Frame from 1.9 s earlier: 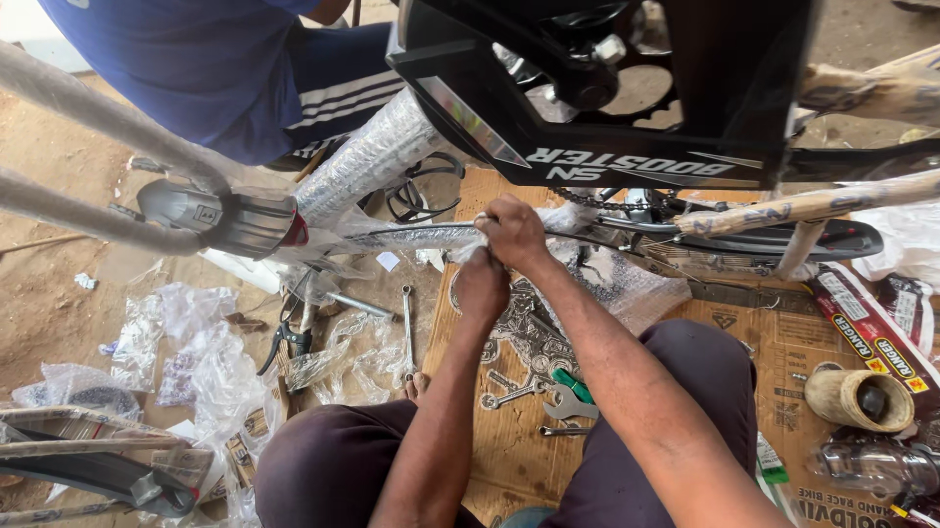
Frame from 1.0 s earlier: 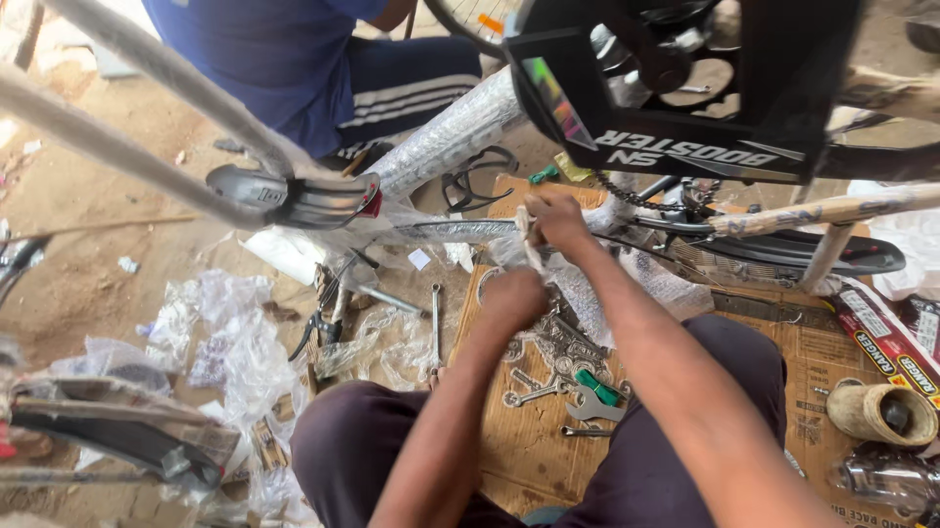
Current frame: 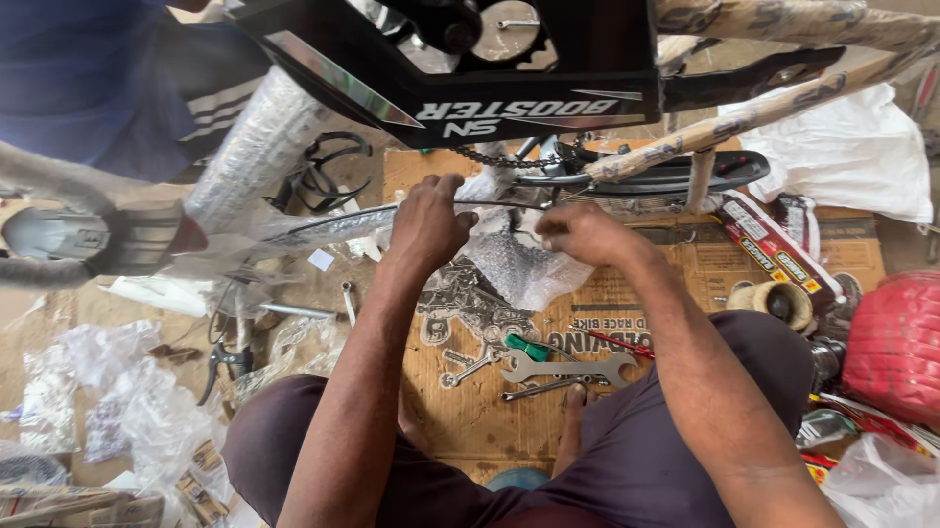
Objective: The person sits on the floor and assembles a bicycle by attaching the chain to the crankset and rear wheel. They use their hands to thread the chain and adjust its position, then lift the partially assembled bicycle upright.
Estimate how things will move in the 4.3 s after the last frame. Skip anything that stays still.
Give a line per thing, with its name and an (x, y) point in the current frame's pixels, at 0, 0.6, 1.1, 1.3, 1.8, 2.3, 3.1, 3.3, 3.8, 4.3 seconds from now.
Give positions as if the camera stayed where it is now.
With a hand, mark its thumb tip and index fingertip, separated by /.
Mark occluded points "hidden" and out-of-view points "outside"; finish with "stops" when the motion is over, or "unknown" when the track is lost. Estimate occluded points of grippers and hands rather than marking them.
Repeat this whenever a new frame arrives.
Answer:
black brake cable: (485, 204) (504, 204) (511, 203) (519, 205) (496, 203) (498, 201) (447, 210) stops
left hand: (475, 218)/(459, 178) (495, 149)/(472, 163) (504, 194)/(487, 198) (520, 223)/(508, 216) (527, 146)/(527, 145) (519, 134)/(517, 137) (279, 42)/(294, 26) (288, 61)/(304, 46) (295, 71)/(312, 73) (286, 74)/(305, 67)
right hand: (546, 246)/(538, 235) (620, 177)/(615, 174) (612, 178)/(619, 174) (610, 175)/(613, 170) (618, 176)/(618, 180) (621, 173)/(622, 176) (424, 334)/(435, 336) (343, 404)/(353, 371) (228, 243)/(266, 224) (280, 351)/(305, 325)

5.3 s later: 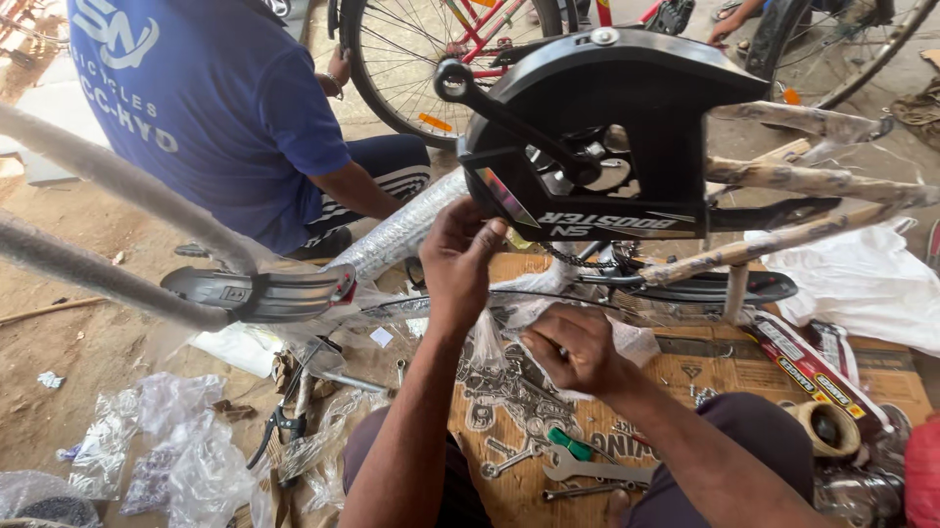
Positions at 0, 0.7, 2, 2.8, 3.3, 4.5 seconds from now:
left hand: (498, 222)/(487, 199) (464, 177)/(484, 169) (497, 181)/(468, 157) (560, 221)/(548, 232) (571, 229)/(556, 239) (551, 231)/(551, 218)
right hand: (529, 330)/(539, 342) (570, 43)/(589, 24) (691, 168)/(708, 155) (693, 222)/(688, 236) (681, 230)/(684, 218) (680, 221)/(712, 201)

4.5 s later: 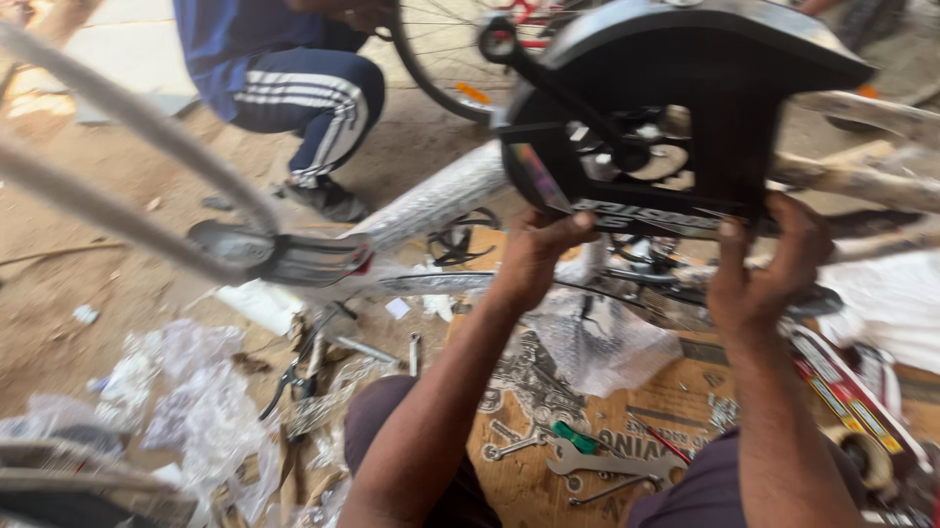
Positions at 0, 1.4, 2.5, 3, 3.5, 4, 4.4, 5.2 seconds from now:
black bicycle chain: hidden (800, 112) (888, 180) (903, 166) (859, 182) (937, 202) stops
black brake cable: (558, 283) (558, 283) (558, 283) (558, 283) (558, 283) (558, 283) (582, 289) (607, 297)
left hand: (584, 220)/(585, 205) (576, 218)/(565, 208) (566, 211)/(560, 189) (562, 210)/(557, 192) (573, 209)/(569, 179) (585, 211)/(574, 199) (608, 255)/(602, 252) (617, 309)/(601, 289)
right hand: (727, 222)/(767, 203) (776, 123)/(778, 149) outside outside outside (733, 295)/(737, 288) (701, 284)/(701, 285) (673, 325)/(671, 298)

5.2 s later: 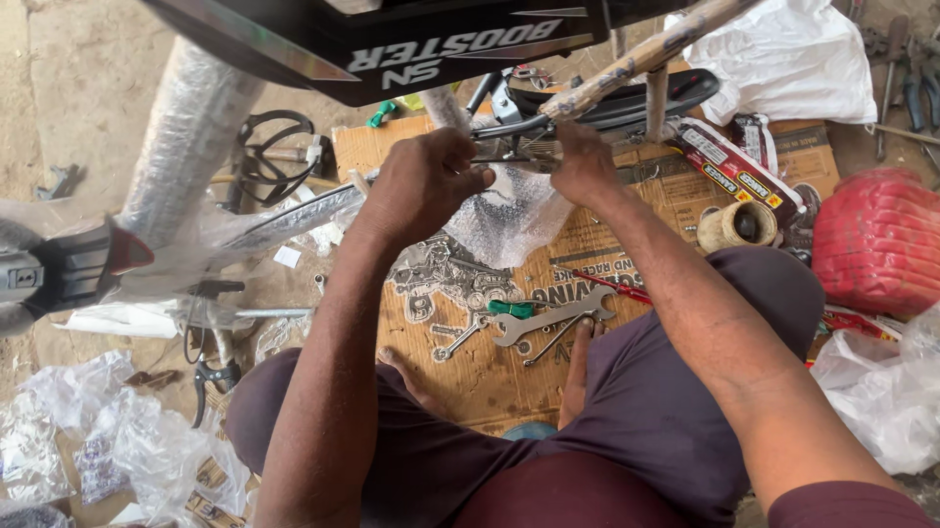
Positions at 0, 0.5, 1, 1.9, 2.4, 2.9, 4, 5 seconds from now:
metal cutting pliers: hidden hidden (472, 277) (470, 275) (492, 267) (516, 252) (492, 184) (505, 152)
black brake cable: (492, 161) (488, 160) (486, 163) (451, 163) (447, 164) (447, 164) (423, 175) (446, 163)
left hand: (491, 176)/(470, 159) (489, 181)/(470, 162) (486, 183)/(469, 165) (452, 179)/(441, 169) (509, 216)/(474, 189) (501, 261)/(501, 254) (502, 162)/(487, 175) (514, 172)/(539, 175)
right hand: (567, 165)/(558, 137) (573, 168)/(552, 127) (587, 179)/(578, 175) (518, 291)/(508, 274) (529, 225)/(530, 209) (519, 254)/(518, 216) (483, 217)/(472, 197) (501, 224)/(510, 218)

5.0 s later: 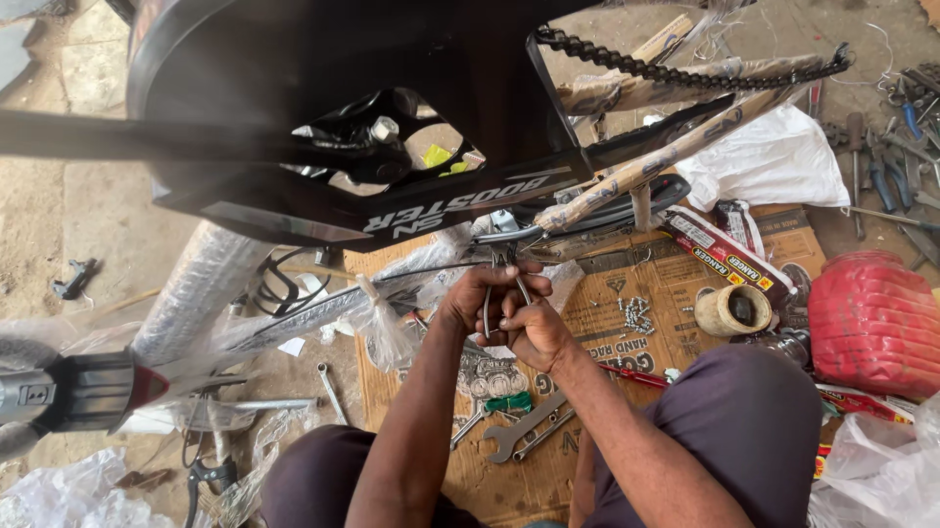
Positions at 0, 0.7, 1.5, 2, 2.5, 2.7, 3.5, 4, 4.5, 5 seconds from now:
metal cutting pliers: (504, 283) (505, 283) (495, 297) (503, 297) (496, 296) (488, 295) (483, 350) (476, 353) stops
black brake cable: (448, 265) (449, 267) (437, 268) (444, 269) (444, 266) (440, 270) (441, 261) (448, 264) (415, 283) (426, 283)
left hand: (513, 268)/(537, 269) (513, 254)/(533, 276) (522, 255)/(542, 252) (519, 266)/(517, 281) (512, 264)/(512, 273) (505, 273)/(499, 285) (464, 261)/(446, 249) (476, 260)/(454, 251) (453, 220)/(424, 191) (383, 243)/(358, 220)
right hand: (502, 318)/(510, 312) (505, 317)/(510, 316) (513, 319)/(512, 306) (508, 320)/(512, 316) (492, 332)/(484, 329) (484, 347)/(476, 339) (503, 342)/(505, 352) (505, 271)/(507, 265) (467, 215)/(460, 210) (544, 160)/(541, 159)

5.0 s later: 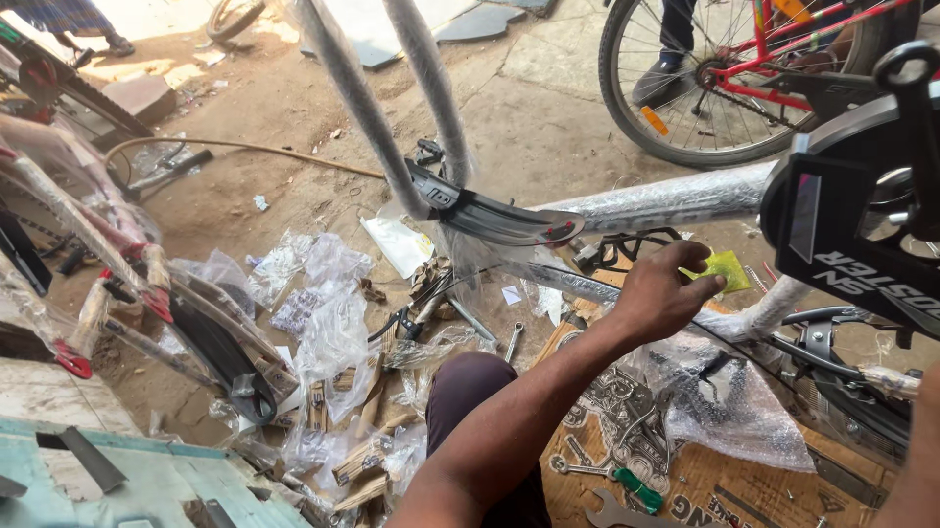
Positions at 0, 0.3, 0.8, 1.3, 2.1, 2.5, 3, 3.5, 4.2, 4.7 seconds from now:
bicycle frame with black chain guard: (837, 282) (837, 282) (837, 282) (837, 282) (837, 282) (819, 280) (822, 279) (835, 279) (875, 287) (776, 277)
left hand: (721, 279)/(702, 252) (743, 296)/(722, 270) (769, 313)/(754, 287) (762, 299)/(749, 275) (683, 212)/(672, 181) (667, 223)/(667, 162) (652, 230)/(651, 167) (644, 232)/(643, 171) (736, 127)/(729, 108) (659, 223)/(665, 202)
right hand: (910, 329)/(905, 327) (931, 338)/(921, 332) outside outside outside outside outside outside outside outside

